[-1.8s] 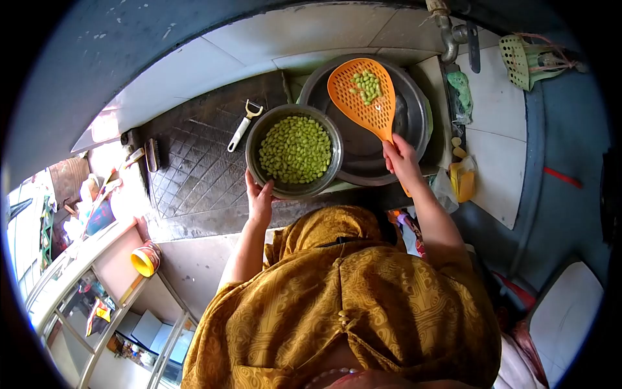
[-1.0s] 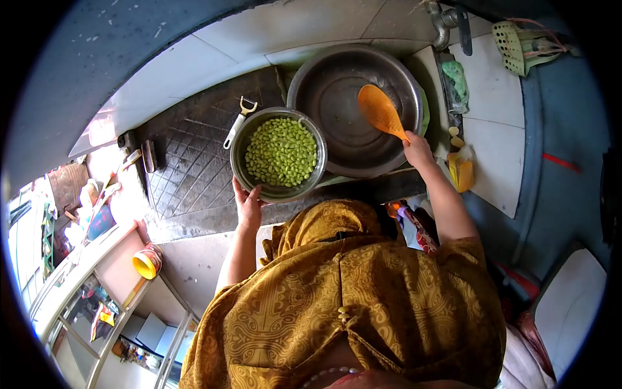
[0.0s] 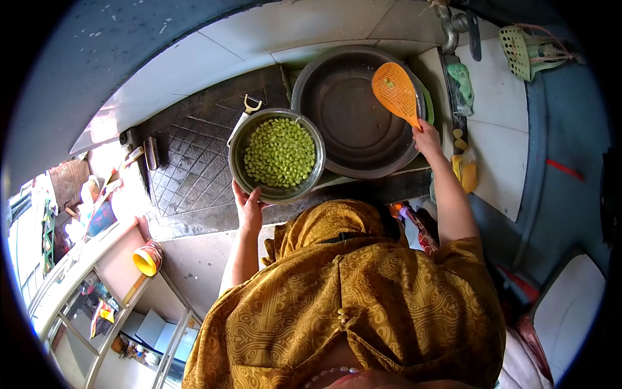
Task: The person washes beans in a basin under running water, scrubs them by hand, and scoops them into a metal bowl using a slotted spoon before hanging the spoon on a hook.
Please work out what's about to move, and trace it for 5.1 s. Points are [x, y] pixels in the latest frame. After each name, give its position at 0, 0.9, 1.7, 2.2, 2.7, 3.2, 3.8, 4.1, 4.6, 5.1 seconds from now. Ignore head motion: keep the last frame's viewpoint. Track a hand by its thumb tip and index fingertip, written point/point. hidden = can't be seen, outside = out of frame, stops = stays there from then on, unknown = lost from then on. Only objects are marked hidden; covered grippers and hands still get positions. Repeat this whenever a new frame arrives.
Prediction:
small metal bowl of green beans: [277, 156] [284, 150] [265, 163] [267, 162] [272, 161] [275, 160] [279, 159] [288, 148] [322, 125] [327, 121]
orange slotted spoon: [398, 97] [345, 107] [352, 136] [382, 124] [348, 133] [375, 99] [364, 109] [370, 101] [405, 118] [381, 130]
left hand: [258, 189]/[240, 172] [264, 182]/[244, 164] [249, 198]/[229, 182] [251, 196]/[231, 181] [254, 195]/[236, 180] [256, 194]/[237, 177] [259, 192]/[239, 176] [266, 180]/[245, 161] [296, 158]/[277, 130] [302, 146]/[283, 113]
right hand: [413, 126]/[413, 121] [370, 153]/[366, 142] [371, 159]/[369, 160] [407, 150]/[405, 144] [363, 155]/[359, 153] [383, 125]/[378, 122] [369, 129]/[365, 127] [381, 142]/[375, 136] [406, 157]/[402, 154] [380, 161]/[378, 163]

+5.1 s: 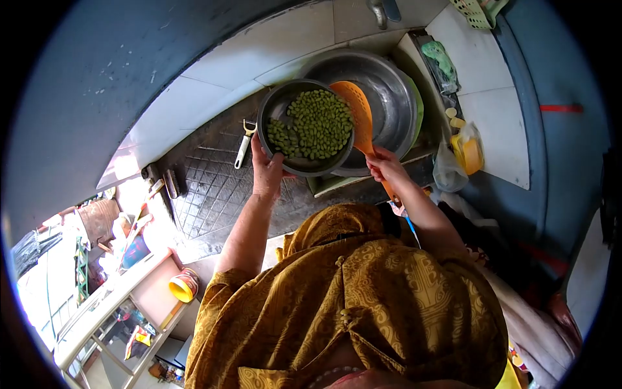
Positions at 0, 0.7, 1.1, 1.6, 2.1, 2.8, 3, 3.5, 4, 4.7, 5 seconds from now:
small metal bowl of green beans: [307, 127] [317, 113] [317, 110] [317, 121] [287, 164] [277, 177] [277, 177] [277, 177] [290, 159] [347, 90] [350, 83]
orange slotted spoon: [362, 124] [365, 123] [366, 123] [380, 117] [367, 112] [335, 123] [327, 125] [285, 177] [304, 102] outside [466, 3]
dark faucet lever handle: [392, 10] [392, 10] [392, 10] [392, 10] [392, 10] [392, 10] [392, 10] [392, 10] [392, 10] outside outside
left hand: [283, 153]/[262, 127] [298, 134]/[278, 103] [299, 127]/[278, 100] [291, 147]/[276, 129] [268, 192]/[254, 179] [284, 155]/[278, 155] [279, 157]/[276, 157] [256, 201]/[256, 202] [270, 194]/[261, 179] [319, 119]/[310, 101] [321, 114]/[312, 94]
right hand: [367, 155]/[366, 157] [370, 151]/[370, 151] [371, 149]/[369, 149] [387, 148]/[381, 144] [380, 147]/[373, 140] [354, 156]/[350, 150] [350, 162]/[345, 155] [321, 177]/[304, 167] [337, 136]/[343, 127] [411, 14]/[421, 1] [446, 46]/[445, 49]

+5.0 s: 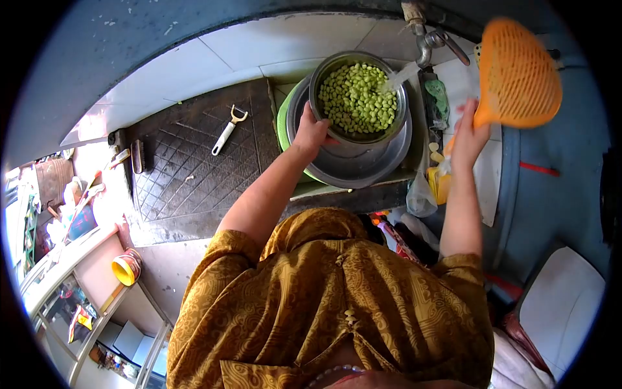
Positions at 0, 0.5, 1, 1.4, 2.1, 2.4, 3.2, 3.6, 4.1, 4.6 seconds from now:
small metal bowl of green beans: [359, 99] [347, 105] [344, 115] [326, 129] [293, 158] [284, 161] [212, 171] [188, 177] [178, 171] [182, 174]
orange slotted spoon: [511, 85] [371, 120] stops
left hand: [330, 122]/[324, 100] [319, 129]/[308, 104] [312, 141]/[301, 118] [294, 163]/[285, 141] [269, 198]/[257, 178] [261, 202]/[249, 184] [192, 208]/[181, 195] [173, 209]/[167, 203] [164, 202]/[160, 197] [167, 205]/[163, 199]
right hand: [469, 101]/[466, 101] [395, 144]/[399, 137] [447, 71]/[438, 64] [364, 179]/[364, 177] [355, 191]/[358, 190] [365, 187]/[369, 187] [182, 126]/[181, 119] [179, 109]/[169, 109] [184, 107]/[177, 107] [189, 102]/[182, 97]

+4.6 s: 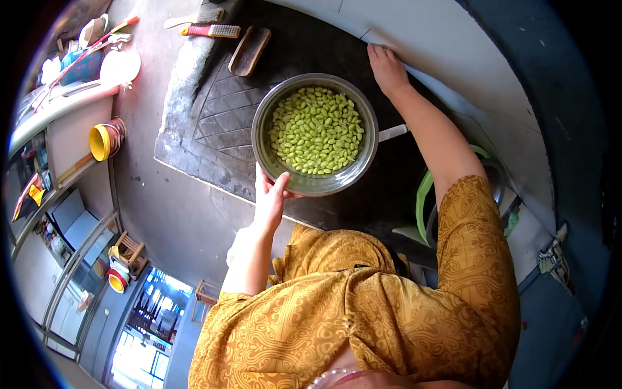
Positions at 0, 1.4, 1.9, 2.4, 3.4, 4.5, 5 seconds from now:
small metal bowl of green beans: [315, 134] [351, 161] [399, 207] [431, 230] [464, 226] [484, 227] [475, 216]
orange slotted spoon: [469, 206] [469, 206] [469, 206] [469, 207] [469, 220] [471, 219] [475, 220]
left hand: [287, 173]/[274, 153] [314, 197]/[303, 168] [360, 233]/[354, 203] [398, 254]/[396, 229] [442, 244]/[447, 222] [472, 240]/[479, 217] [458, 230]/[463, 207]
right hand: [377, 60]/[372, 45] [346, 209]/[339, 192] [400, 248]/[396, 237] [463, 226]/[474, 222] [455, 257]/[458, 247] stops

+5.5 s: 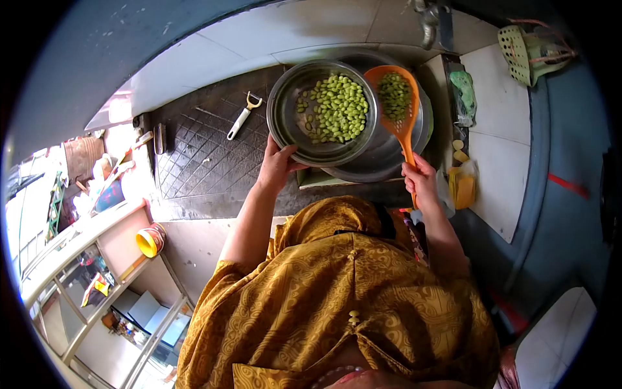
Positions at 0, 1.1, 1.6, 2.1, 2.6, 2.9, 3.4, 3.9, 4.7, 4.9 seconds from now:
small metal bowl of green beans: [323, 113] [317, 127] [371, 86] [374, 76] [377, 80] [374, 84] [332, 110] [318, 122] [311, 125] [309, 125]
orange slotted spoon: [398, 111] [368, 106] [346, 3] outside outside outside [456, 115] [396, 116] [385, 118] [383, 118]
dark faucet lever handle: [446, 28] [446, 28] [453, 23] [459, 19] [461, 23] [457, 27] [448, 33] stops
left hand: [296, 145]/[288, 126] [299, 159]/[288, 139] [343, 116]/[332, 96] [349, 105]/[334, 83] [350, 108]/[337, 84] [343, 115]/[332, 89] [303, 146]/[290, 119] [287, 160]/[273, 131] [283, 162]/[270, 137] [282, 162]/[269, 137]
right hand: [405, 164]/[404, 152] [400, 173]/[405, 158] [438, 45]/[444, 33] [478, 42]/[473, 34] [478, 40]/[478, 31] [454, 70]/[455, 57] [452, 173]/[458, 174] [407, 170]/[411, 164] [398, 170]/[403, 164] [395, 169]/[400, 163]

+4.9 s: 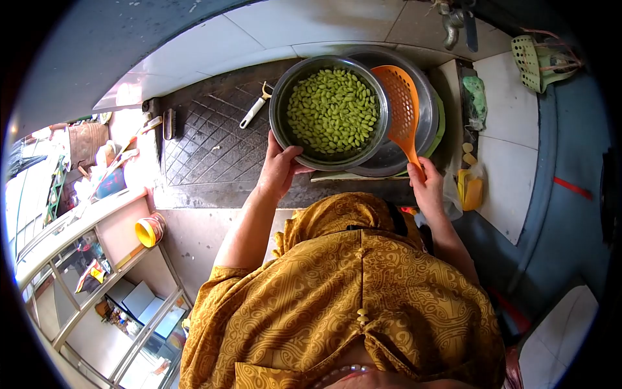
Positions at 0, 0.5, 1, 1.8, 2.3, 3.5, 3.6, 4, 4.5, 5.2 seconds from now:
small metal bowl of green beans: [329, 114] [327, 114] [322, 115] [322, 109] [328, 104] [322, 103] [316, 109] [301, 131] [288, 133] [229, 147]
orange slotted spoon: [400, 113] [397, 114] [385, 120] [381, 123] [379, 123] [379, 124] [379, 123] [394, 114] [333, 123] [262, 131]
left hand: [300, 148]/[288, 123] [300, 148]/[287, 123] [296, 146]/[282, 123] [297, 135]/[280, 110] [305, 133]/[282, 101] [293, 134]/[274, 106] [284, 139]/[271, 115] [281, 167]/[272, 148] [274, 166]/[261, 147] [224, 183]/[216, 164]
right hand: [410, 165]/[414, 159] [407, 164]/[412, 158] [398, 167]/[402, 159] [394, 167]/[395, 159] [392, 167]/[394, 159] [394, 169]/[394, 161] [394, 169]/[394, 161] [409, 168]/[410, 160] [374, 187]/[374, 172] [306, 195]/[299, 182]

